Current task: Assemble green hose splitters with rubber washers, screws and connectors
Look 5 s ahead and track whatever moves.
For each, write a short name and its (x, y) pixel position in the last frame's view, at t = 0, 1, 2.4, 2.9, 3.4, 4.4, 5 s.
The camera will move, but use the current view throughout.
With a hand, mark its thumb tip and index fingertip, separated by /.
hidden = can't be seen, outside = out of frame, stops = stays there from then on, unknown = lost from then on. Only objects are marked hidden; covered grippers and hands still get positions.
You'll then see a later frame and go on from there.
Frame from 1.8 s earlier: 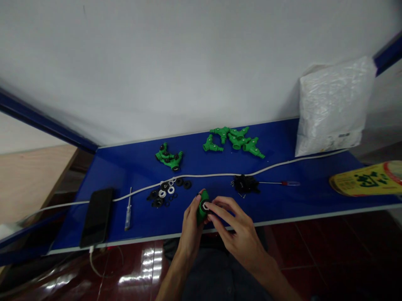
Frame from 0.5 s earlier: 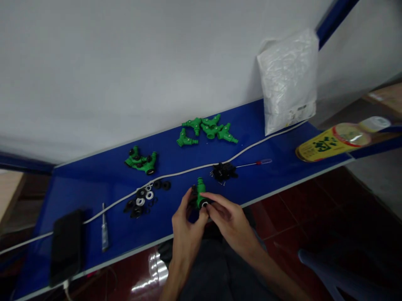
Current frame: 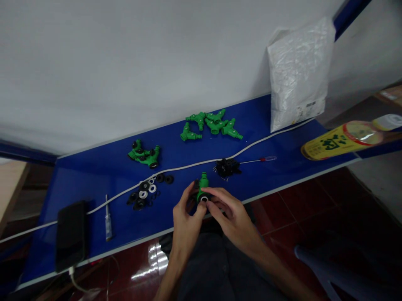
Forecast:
green Y hose splitter: (202, 189) (204, 193) (204, 196) stops
black connector with white washer: (204, 200) (209, 204) (206, 209) (205, 209) (205, 209) (202, 212) (199, 215)
left hand: (203, 199)/(196, 182) (204, 203)/(198, 186) (204, 208)/(198, 188) (206, 208)/(199, 191) (206, 206)/(200, 192) (195, 212)/(199, 194) (201, 213)/(202, 193)
right hand: (208, 203)/(201, 190) (209, 205)/(203, 193) (207, 215)/(200, 202) (207, 215)/(200, 202) (208, 214)/(200, 202) (203, 217)/(197, 203) (204, 219)/(195, 208)

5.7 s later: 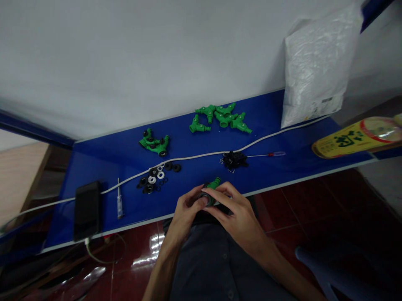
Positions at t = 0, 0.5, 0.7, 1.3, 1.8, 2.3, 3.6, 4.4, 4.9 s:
green Y hose splitter: (212, 187) (203, 185) (205, 182) (179, 142) (168, 144) stops
green Y hose splitter: (198, 126) (198, 126) (198, 126) (198, 126) (195, 128) (187, 173) (196, 186) (199, 185) (199, 185)
black connector with white washer: (207, 200) (211, 192) (219, 184) (185, 136) (176, 141) stops
black valve knob: hidden hidden hidden hidden hidden hidden (221, 196) (212, 178) (211, 182)
left hand: (206, 197)/(207, 186) (204, 194)/(196, 178) (174, 185)/(184, 182) (182, 186)/(192, 192) (182, 185)/(192, 192) (174, 187)/(185, 189) (186, 198)/(191, 197) (203, 192)/(196, 178) (202, 191)/(197, 179)
right hand: (207, 204)/(200, 191) (211, 197)/(206, 186) (211, 193)/(213, 180) (175, 139)/(180, 135) (190, 134)/(193, 124) (187, 180)/(184, 167) (224, 199)/(221, 191) (213, 176)/(213, 175) (211, 180)/(211, 175)

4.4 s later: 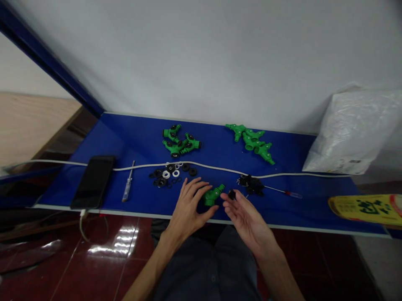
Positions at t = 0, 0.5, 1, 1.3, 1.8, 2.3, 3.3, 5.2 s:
black valve knob: (232, 195) (235, 199) (220, 192) (218, 193) (215, 192) (213, 191) hidden hidden
right hand: (236, 193)/(231, 192) (238, 198)/(235, 192) (217, 197)/(219, 189) (215, 196)/(214, 190) (211, 195)/(210, 193) (282, 191)/(280, 187) (250, 196)/(243, 199) (212, 188)/(216, 188)

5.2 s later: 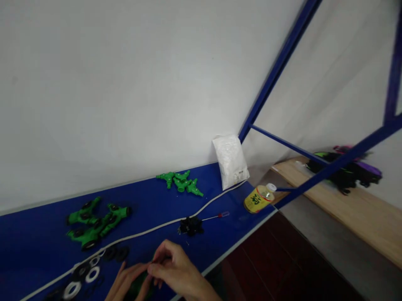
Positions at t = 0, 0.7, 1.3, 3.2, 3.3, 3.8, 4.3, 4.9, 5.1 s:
green Y hose splitter: hidden (142, 280) (146, 279) hidden hidden (134, 288) (140, 287) (144, 286) (144, 286)
red-handled screwdriver: (218, 217) (218, 217) (193, 245) hidden hidden hidden hidden hidden hidden
right hand: (143, 271)/(155, 261) (224, 219)/(220, 215) (197, 248)/(198, 243) (134, 289)/(129, 286) (131, 281)/(136, 279) (161, 280)/(135, 273) (169, 266)/(132, 274) (167, 263)/(139, 266) (165, 275)/(128, 282)

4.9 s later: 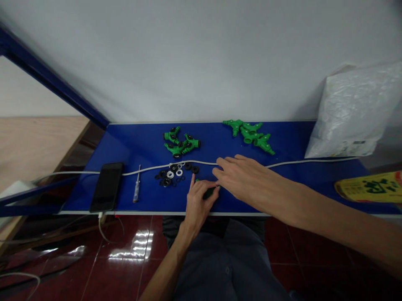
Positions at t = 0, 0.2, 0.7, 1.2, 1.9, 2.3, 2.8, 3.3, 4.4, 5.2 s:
right hand: (232, 187)/(211, 178) (230, 193)/(205, 183) (227, 187)/(209, 178) (227, 188)/(204, 178) (224, 189)/(205, 178) (225, 186)/(208, 176) (236, 195)/(208, 182) (235, 195)/(208, 186) (229, 200)/(215, 190) (218, 190)/(211, 189)

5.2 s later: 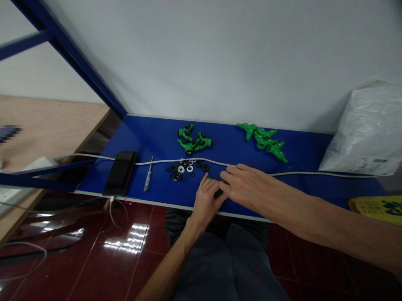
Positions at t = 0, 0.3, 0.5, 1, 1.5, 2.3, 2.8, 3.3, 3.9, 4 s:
red-handled screwdriver: hidden hidden hidden hidden hidden hidden hidden (295, 191) (272, 191) (271, 191)
left hand: (226, 189)/(226, 192) (227, 189)/(227, 192) (228, 190)/(230, 190) (227, 190)/(228, 189) (228, 190)/(229, 188) (225, 190)/(225, 191) (229, 191)/(229, 187) (226, 186)/(229, 185) (214, 181)/(216, 182) (211, 183)/(213, 184)
right hand: (229, 189)/(222, 187) (241, 198)/(228, 191) (249, 202)/(235, 192) (238, 192)/(221, 184) (240, 188)/(233, 188) (238, 191)/(229, 191) (238, 175)/(239, 180) (293, 197)/(291, 200) (273, 190)/(268, 185) (273, 189)/(268, 186)

